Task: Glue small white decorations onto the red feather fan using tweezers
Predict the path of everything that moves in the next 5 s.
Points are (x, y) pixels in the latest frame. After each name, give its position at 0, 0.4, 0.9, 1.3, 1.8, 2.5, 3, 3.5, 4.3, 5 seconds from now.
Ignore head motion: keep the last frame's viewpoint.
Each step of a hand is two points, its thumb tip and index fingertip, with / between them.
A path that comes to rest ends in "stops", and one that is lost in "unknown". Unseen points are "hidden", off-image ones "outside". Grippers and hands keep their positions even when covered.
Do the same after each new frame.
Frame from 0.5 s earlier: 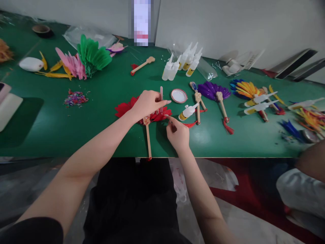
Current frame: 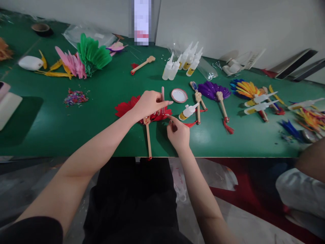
pink tweezers: (163, 100) (163, 100) (163, 100) (161, 99) (159, 95) (161, 99) (160, 100) (160, 100) (155, 92) (152, 88)
left hand: (172, 103)/(161, 109) (172, 104)/(160, 109) (171, 104)/(160, 109) (171, 101)/(158, 107) (169, 97)/(158, 105) (171, 101)/(159, 109) (170, 102)/(158, 109) (169, 102)/(159, 110) (165, 92)/(156, 102) (163, 86)/(154, 98)
right hand: (171, 123)/(165, 117) (170, 124)/(164, 118) (170, 124)/(164, 117) (170, 124)/(164, 117) (170, 124)/(164, 117) (171, 123)/(166, 116) (165, 123)/(164, 115) (159, 125)/(163, 114) stops

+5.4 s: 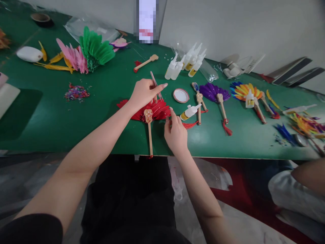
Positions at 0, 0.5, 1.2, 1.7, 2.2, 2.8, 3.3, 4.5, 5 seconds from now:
pink tweezers: (156, 86) (165, 75) hidden hidden hidden hidden hidden hidden (97, 113)
white glue bottle with yellow label: (189, 113) (189, 113) (189, 113) (189, 113) (189, 113) (189, 113) (189, 113) (189, 113) (196, 98)
left hand: (169, 84)/(158, 96) (179, 72)/(167, 92) unknown
right hand: (169, 120)/(170, 110) (183, 112)/(182, 113) unknown

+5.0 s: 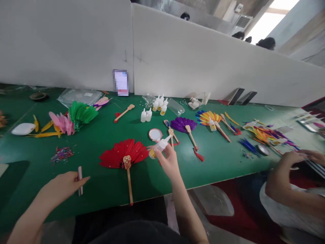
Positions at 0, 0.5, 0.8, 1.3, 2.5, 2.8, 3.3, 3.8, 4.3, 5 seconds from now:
pink tweezers: (80, 181) (65, 189) stops
white glue bottle with yellow label: (159, 147) (103, 177) (80, 180) (52, 214) (84, 197) (85, 197) (68, 210) (74, 208) (62, 217) (51, 219)
left hand: (93, 176)/(78, 190) (88, 196)/(95, 168) (94, 194)/(96, 176) (62, 222)/(82, 203) (85, 212)/(107, 187) (86, 187)/(105, 214) (78, 188)/(89, 228) (80, 187)/(97, 224) (69, 192)/(82, 236) (72, 194)/(74, 239)
right hand: (153, 149)/(154, 142) (96, 192)/(110, 158) (74, 197)/(72, 163) (51, 210)/(29, 199) (100, 174)/(92, 165) (97, 177)/(89, 170) (80, 194)/(81, 180) (92, 189)/(74, 183) (87, 197)/(75, 196) (83, 187)/(60, 182)

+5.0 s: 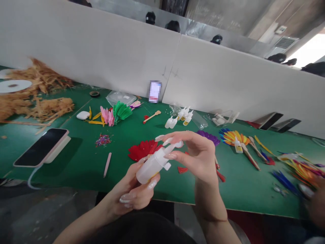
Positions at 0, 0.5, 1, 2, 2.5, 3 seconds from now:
left hand: (147, 160)/(152, 186) (147, 160)/(154, 187) (152, 163)/(154, 186) (149, 163)/(158, 187) (151, 167)/(159, 182) (158, 176)/(158, 174)
right hand: (165, 154)/(169, 144) (168, 143)/(166, 142) (168, 140)/(167, 140) (173, 140)/(168, 143) (175, 142)/(169, 143) (196, 132)/(188, 135)

